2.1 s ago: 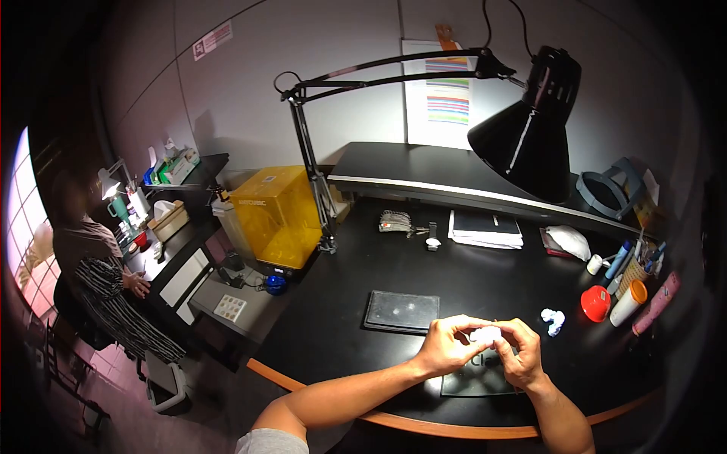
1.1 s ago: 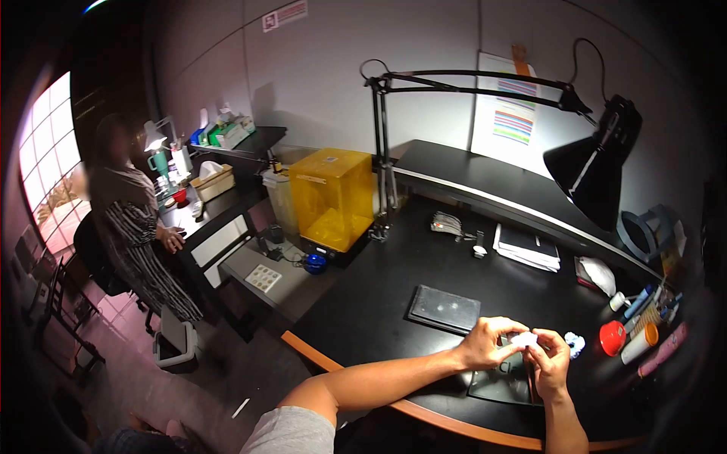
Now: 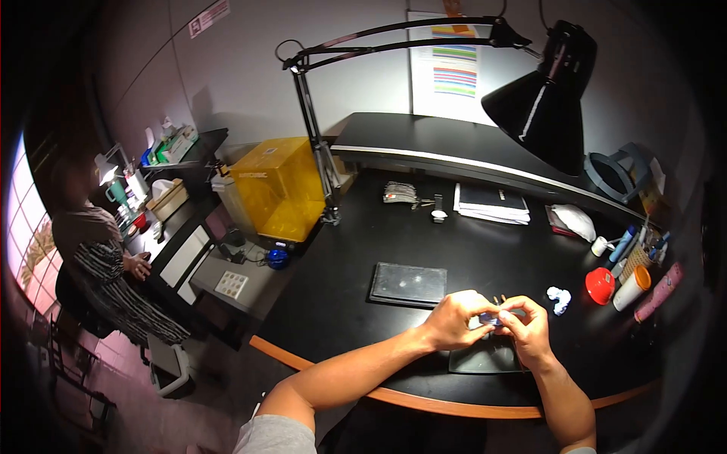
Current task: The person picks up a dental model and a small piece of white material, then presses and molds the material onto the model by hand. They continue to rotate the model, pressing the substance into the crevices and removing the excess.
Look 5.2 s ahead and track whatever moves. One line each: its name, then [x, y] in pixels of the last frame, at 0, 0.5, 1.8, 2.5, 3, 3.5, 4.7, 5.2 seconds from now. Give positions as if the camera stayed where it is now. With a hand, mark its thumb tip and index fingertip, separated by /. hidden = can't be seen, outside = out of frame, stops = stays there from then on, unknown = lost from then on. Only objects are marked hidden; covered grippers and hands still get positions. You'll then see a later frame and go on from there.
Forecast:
white dental model: [491, 320] [499, 315] [498, 311] [498, 312] [490, 298] [491, 302] [493, 303] [495, 306]
left hand: [490, 325]/[500, 309] [497, 318]/[499, 301] [489, 310]/[497, 301] [497, 318]/[501, 305] [492, 304]/[492, 290] [496, 304]/[495, 294] [497, 307]/[499, 296] [498, 309]/[498, 299]
right hand: [502, 313]/[503, 309] [501, 318]/[504, 306] [499, 318]/[501, 302] [501, 317]/[501, 305] outside outside [504, 306]/[502, 296] [508, 304]/[506, 292]

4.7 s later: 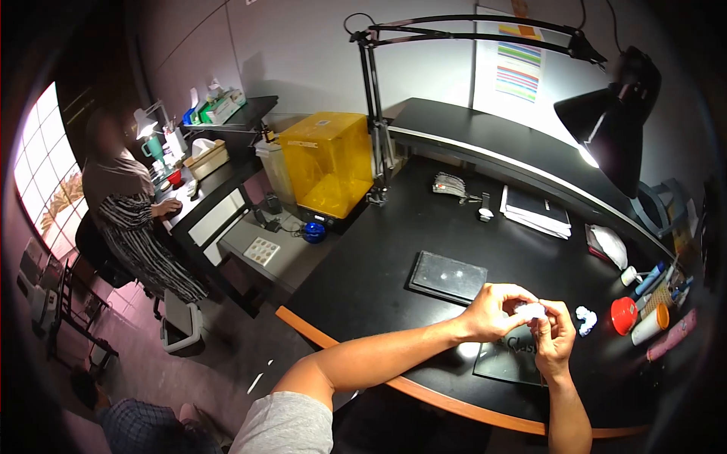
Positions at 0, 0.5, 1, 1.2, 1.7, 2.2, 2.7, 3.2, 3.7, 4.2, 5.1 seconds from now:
left hand: [536, 315]/[538, 305] [536, 318]/[537, 307] [531, 312]/[527, 309] [531, 315]/[530, 310] [528, 318]/[531, 311] [528, 317]/[531, 310] [532, 325]/[534, 309] [535, 321]/[535, 311] [533, 322]/[535, 310] [530, 316]/[532, 310] [521, 315]/[530, 308]

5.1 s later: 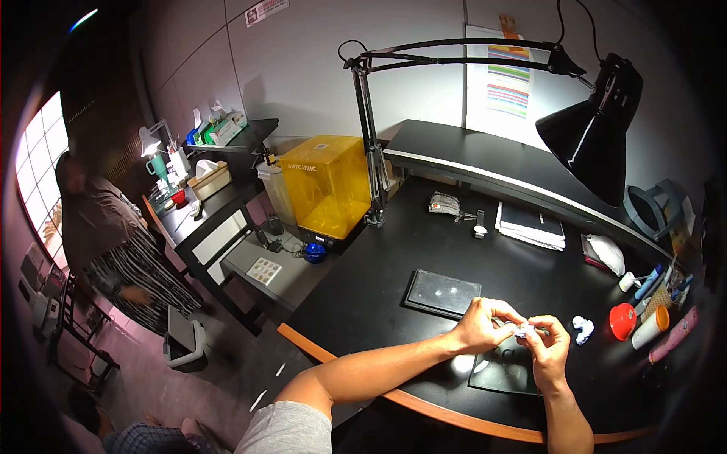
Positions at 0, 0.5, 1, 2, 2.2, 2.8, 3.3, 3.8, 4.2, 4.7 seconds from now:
white dental model: [523, 330] [517, 332] [515, 331] [522, 328] [522, 326] [512, 300] [521, 323] [524, 323] [521, 327] [527, 325]
left hand: [513, 327]/[522, 320] [512, 329]/[518, 326] [511, 331]/[518, 324] [521, 334]/[525, 320] [520, 336]/[526, 319] [511, 312]/[512, 294] [519, 331]/[522, 314] [522, 330]/[525, 317] [515, 324]/[519, 319] [521, 337]/[531, 315]
right hand: [527, 332]/[530, 323] [519, 338]/[526, 329] [517, 338]/[523, 331] [529, 330]/[529, 321] [531, 329]/[531, 319] [562, 315]/[563, 312] [530, 330]/[531, 317] [532, 328]/[533, 312] [530, 331]/[530, 317] [536, 333]/[541, 321]

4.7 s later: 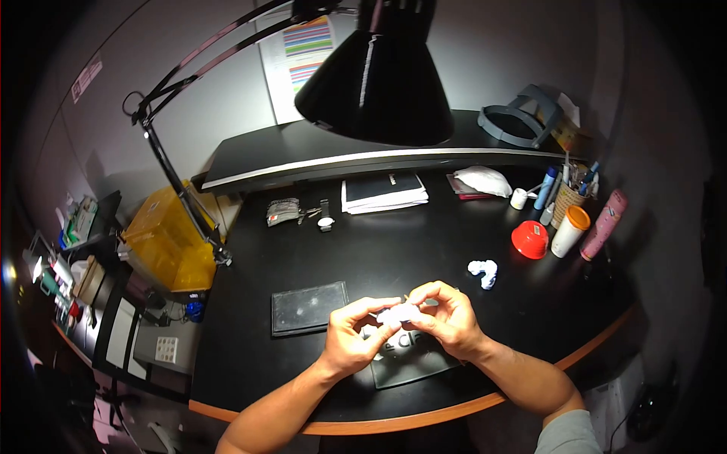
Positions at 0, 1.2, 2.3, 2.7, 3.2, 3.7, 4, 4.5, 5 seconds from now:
right hand: [414, 317]/[415, 302] [407, 324]/[404, 307] [412, 323]/[409, 311] [416, 322]/[411, 313] [418, 317]/[419, 312] [409, 327]/[409, 314] stops

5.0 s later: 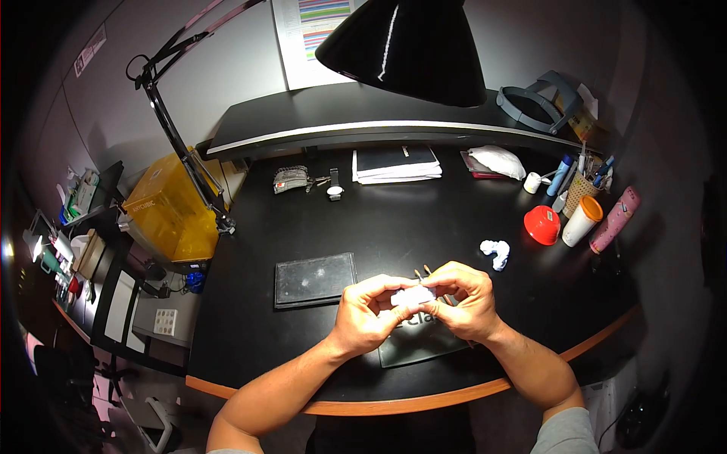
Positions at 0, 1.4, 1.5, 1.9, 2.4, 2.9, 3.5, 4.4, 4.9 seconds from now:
left hand: [414, 305]/[417, 285] [414, 309]/[415, 284] [414, 309]/[415, 285] [413, 308]/[413, 287] [409, 304]/[411, 286] [409, 305]/[409, 280] [410, 301]/[404, 270] [411, 301]/[407, 279] [412, 303]/[407, 285]
right hand: [419, 307]/[423, 287] [418, 302]/[422, 281] [419, 303]/[422, 283] [417, 304]/[422, 285] [417, 305]/[421, 286] [418, 304]/[421, 288] [427, 294]/[424, 275] [424, 296]/[428, 284] [423, 298]/[427, 282]

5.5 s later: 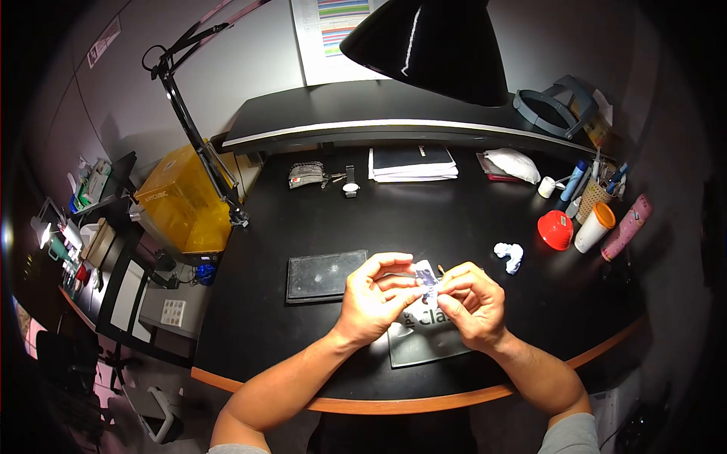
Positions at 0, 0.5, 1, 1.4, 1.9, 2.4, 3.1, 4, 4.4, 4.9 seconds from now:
white dental model: [426, 278] [429, 287] [429, 292] [432, 305] [431, 301] [429, 296] [425, 293] [429, 286] [432, 288] [432, 292]
left hand: [420, 294]/[411, 261] [418, 294]/[421, 282] [418, 297]/[420, 288] [421, 307]/[420, 297] [422, 301]/[419, 291] [421, 302]/[424, 290] [424, 300]/[426, 281] [420, 300]/[405, 295] [423, 298]/[421, 287] [422, 301]/[422, 291]
right hand: [437, 303]/[440, 293] [430, 309]/[436, 261] [426, 314]/[436, 269] [417, 320]/[437, 293] [422, 310]/[437, 289] [431, 306]/[440, 289] [433, 304]/[434, 281] [433, 308]/[442, 288] [426, 314]/[443, 290] [421, 320]/[438, 293]

